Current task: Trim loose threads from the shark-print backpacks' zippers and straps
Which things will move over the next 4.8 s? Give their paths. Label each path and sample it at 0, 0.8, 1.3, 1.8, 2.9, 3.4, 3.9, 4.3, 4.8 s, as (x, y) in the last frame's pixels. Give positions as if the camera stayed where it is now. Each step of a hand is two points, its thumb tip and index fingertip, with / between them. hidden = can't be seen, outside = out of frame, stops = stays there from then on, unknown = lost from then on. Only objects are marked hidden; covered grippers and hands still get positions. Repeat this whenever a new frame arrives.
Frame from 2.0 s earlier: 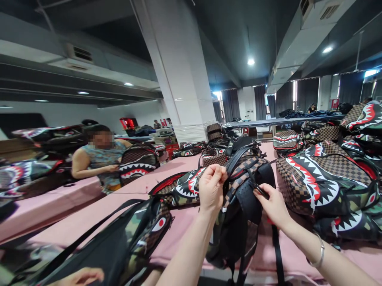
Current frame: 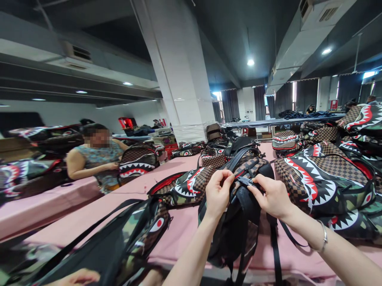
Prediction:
checkered shark-print backpack: (239, 207) (240, 208) (242, 209) (240, 209) (233, 207) (237, 211) (235, 213) (233, 204) (230, 196)
red-handled thread snips: (247, 183) (246, 184) (244, 185) (245, 184) (237, 196) (238, 197) (237, 199) (236, 188) (238, 215)
left hand: (232, 176)/(232, 179) (228, 174)/(228, 177) (220, 176)/(219, 179) (210, 165)/(209, 167) (214, 193)/(215, 190) (226, 189)/(226, 193) (221, 187)/(221, 194) (230, 242)/(220, 228) (218, 222)/(221, 219)
right hand: (250, 187)/(251, 186) (250, 189)/(252, 187) (248, 189)/(250, 188) (248, 187)/(250, 191) (242, 202)/(242, 197) (243, 202)/(243, 202) (241, 201)/(244, 205) (236, 193)/(238, 189) (242, 222)/(241, 211)

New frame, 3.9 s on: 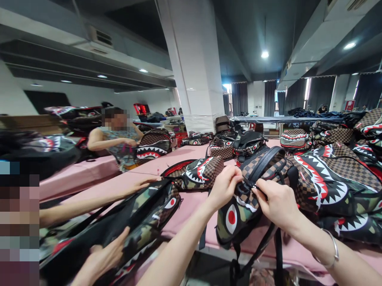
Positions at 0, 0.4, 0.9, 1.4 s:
checkered shark-print backpack: (251, 199) (249, 190) (244, 183) (246, 181)
red-handled thread snips: (252, 186) (251, 176) (251, 202) (245, 199)
left hand: (238, 173)/(238, 180) (244, 224)/(235, 210) (232, 205)/(235, 203) (232, 202)/(234, 203)
right hand: (256, 188)/(258, 193) (252, 181)/(253, 177) (255, 208)/(254, 198) (251, 206)/(250, 200)

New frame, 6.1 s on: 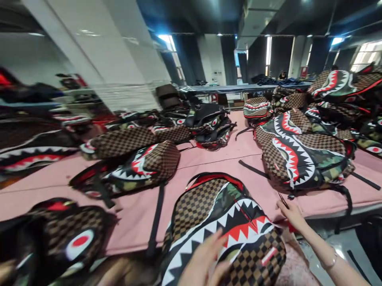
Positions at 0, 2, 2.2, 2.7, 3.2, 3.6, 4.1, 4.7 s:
checkered shark-print backpack: (221, 232) (238, 220) (245, 216) (253, 218) (252, 215) (255, 216) (250, 217) (250, 219)
red-handled thread snips: (284, 202) (298, 218) (306, 236) (308, 257) (304, 252) (313, 257) (308, 257) (308, 262)
right hand: (277, 202)/(277, 211) (294, 212)/(287, 213) (305, 236)/(303, 236) (308, 260)/(303, 255) (305, 254)/(303, 255) (310, 254)/(307, 257) (307, 256)/(306, 255) (309, 267)/(307, 260)

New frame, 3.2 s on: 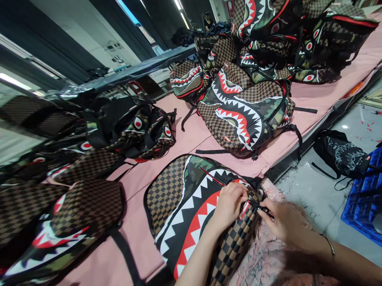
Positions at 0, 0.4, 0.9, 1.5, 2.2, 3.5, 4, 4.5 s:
checkered shark-print backpack: (200, 216) (200, 217) (200, 217) (200, 221) (194, 225) (188, 228) (185, 234) (180, 237)
red-handled thread snips: (263, 209) (270, 209) (265, 212) (267, 215) (246, 225) (258, 191) (246, 205) (245, 207)
left hand: (246, 196)/(246, 201) (241, 188)/(249, 192) (248, 196)/(248, 201) (229, 214)/(233, 197) (229, 230)/(235, 227) (227, 277)/(230, 275) (224, 282)/(226, 285) (226, 280)/(229, 284)
right hand: (263, 211)/(263, 212) (266, 208)/(265, 212) (264, 212)/(264, 212) (268, 218)/(266, 213) (252, 230)/(252, 230) (256, 195)/(256, 193) (247, 208)/(246, 204) (246, 210)/(244, 207)

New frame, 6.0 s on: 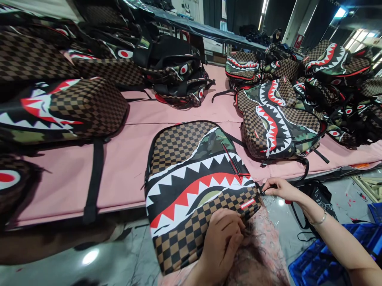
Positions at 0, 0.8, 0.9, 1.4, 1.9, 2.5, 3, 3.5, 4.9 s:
checkered shark-print backpack: (200, 191) (196, 191) (196, 191) (193, 191) (193, 191) (193, 190) (191, 188) (217, 185) (212, 184)
red-handled thread snips: (267, 188) (266, 188) (266, 189) (261, 193) (258, 195) (259, 194) (279, 198) (269, 199) (188, 232)
left hand: (239, 234)/(241, 245) (235, 231)/(239, 245) (235, 231)/(239, 245) (234, 232)/(238, 245) (232, 234)/(237, 247) (234, 233)/(232, 211) (168, 205)/(171, 189) (201, 256)/(203, 263) (175, 250)/(164, 233)
right hand: (265, 194)/(264, 192) (264, 192)/(264, 192) (264, 193)/(264, 192) (256, 198)/(256, 197) (251, 198)/(251, 198) (253, 197)/(254, 196) (285, 187)/(276, 189) (274, 191)/(268, 189) (197, 230)/(194, 229)

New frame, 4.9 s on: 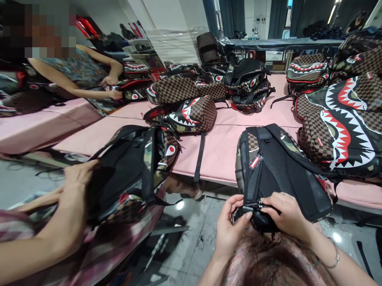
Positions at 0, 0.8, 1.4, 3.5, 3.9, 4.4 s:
checkered shark-print backpack: (278, 175) (281, 177) (280, 176) (283, 182) (284, 180) (284, 178)
red-handled thread snips: (257, 206) (247, 183) (247, 194) (266, 200) (275, 218) (271, 218)
left hand: (251, 214)/(242, 198) (244, 207)/(236, 193) (237, 203)/(238, 199) (218, 227)/(214, 199) (251, 228)/(246, 198) (256, 234)/(255, 202)
right hand: (264, 207)/(260, 206) (247, 185)/(248, 186) (255, 195)/(252, 194) (257, 201)/(253, 195) (273, 223)/(267, 216) (273, 222)/(268, 219)

